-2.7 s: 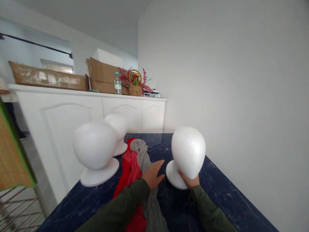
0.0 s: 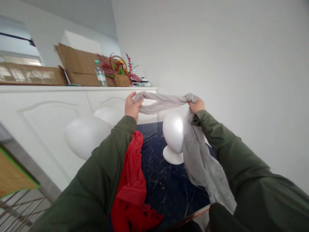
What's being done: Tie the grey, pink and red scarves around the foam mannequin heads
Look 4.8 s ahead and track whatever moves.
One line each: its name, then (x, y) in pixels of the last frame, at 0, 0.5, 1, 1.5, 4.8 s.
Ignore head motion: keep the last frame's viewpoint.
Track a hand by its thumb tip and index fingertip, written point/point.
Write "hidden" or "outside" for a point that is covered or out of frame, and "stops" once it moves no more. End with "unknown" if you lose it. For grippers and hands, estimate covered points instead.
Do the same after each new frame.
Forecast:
white foam mannequin head: (174, 134) (174, 134) (174, 134) (174, 134) (178, 115)
grey scarf: (191, 132) (193, 157) (190, 156) (177, 165) (177, 131)
left hand: (140, 103)/(135, 93) (155, 125)/(156, 127) (150, 134)/(152, 133) (168, 166)/(167, 159) (162, 163)/(163, 158)

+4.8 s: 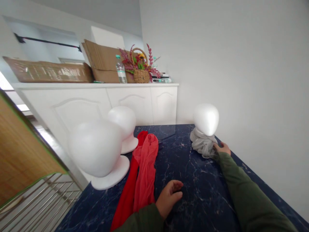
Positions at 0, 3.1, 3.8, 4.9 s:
grey scarf: (203, 143) (222, 159) stops
pink scarf: (146, 169) hidden outside (208, 195)
left hand: (182, 195)/(183, 186) outside/(174, 207) outside/(262, 213) unknown

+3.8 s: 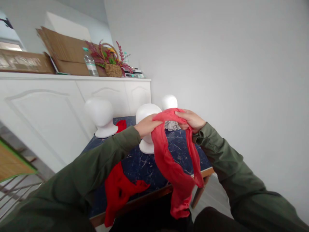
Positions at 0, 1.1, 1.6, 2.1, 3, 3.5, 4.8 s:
pink scarf: (167, 142) (155, 128) (142, 94) (130, 137) (136, 145) (144, 150) (144, 150)
left hand: (165, 122)/(167, 122) (147, 81)/(156, 74) unknown
right hand: (175, 113)/(174, 119) (158, 179)/(155, 174) (168, 92)/(167, 96) (160, 137)/(160, 133) (154, 146)/(152, 148) (150, 147)/(149, 146) (145, 159)/(149, 150)

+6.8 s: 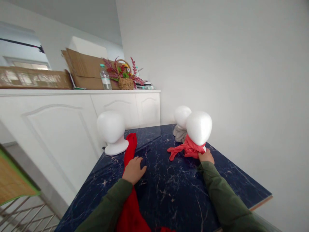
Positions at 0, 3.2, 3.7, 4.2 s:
red scarf: (130, 197) outside (190, 153) (184, 183)
left hand: (146, 166)/(144, 160) outside (77, 148)/(98, 146) (125, 150)/(127, 152)

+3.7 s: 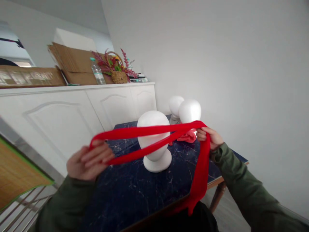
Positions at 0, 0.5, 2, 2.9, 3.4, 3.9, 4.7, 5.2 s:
white foam mannequin head: (154, 139) (154, 139) (154, 139) (154, 139) (198, 133) (224, 133) (219, 130) (219, 130)
red scarf: (179, 131) (177, 159) (153, 170) (152, 167) (190, 168) (213, 162) (213, 158) (213, 158)
left hand: (87, 130)/(103, 128) (126, 136)/(127, 137) (160, 170)/(161, 161) (143, 157)/(145, 155) (152, 169)/(156, 162) (154, 169)/(157, 164) (154, 168)/(157, 164) (153, 168)/(155, 159)
right hand: (200, 127)/(202, 132) (171, 144)/(172, 142) (158, 181)/(158, 167) (168, 155)/(166, 153) (203, 152)/(198, 151) (229, 153)/(226, 154) (227, 159)/(228, 163) (151, 164)/(148, 165)

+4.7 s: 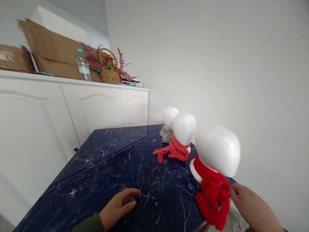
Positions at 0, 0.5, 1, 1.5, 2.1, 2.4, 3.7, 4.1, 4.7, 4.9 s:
white foam mannequin head: (218, 153) (218, 153) (218, 153) (218, 153) (218, 153) (218, 153) (218, 153) (218, 153) (214, 150) (208, 150)
left hand: (137, 202)/(141, 194) (135, 201)/(140, 185) (136, 202)/(140, 189) (135, 203)/(139, 189) (135, 202)/(140, 189) (135, 202)/(140, 190) (135, 202)/(140, 189) (135, 200)/(139, 189) (209, 194)/(198, 167) (215, 206)/(202, 170)
right hand: (228, 190)/(229, 195) (133, 196)/(129, 195) (133, 204)/(132, 202) (133, 203)/(132, 202) (133, 203)/(132, 203) (134, 203)/(132, 203) (140, 206)/(136, 198) unknown

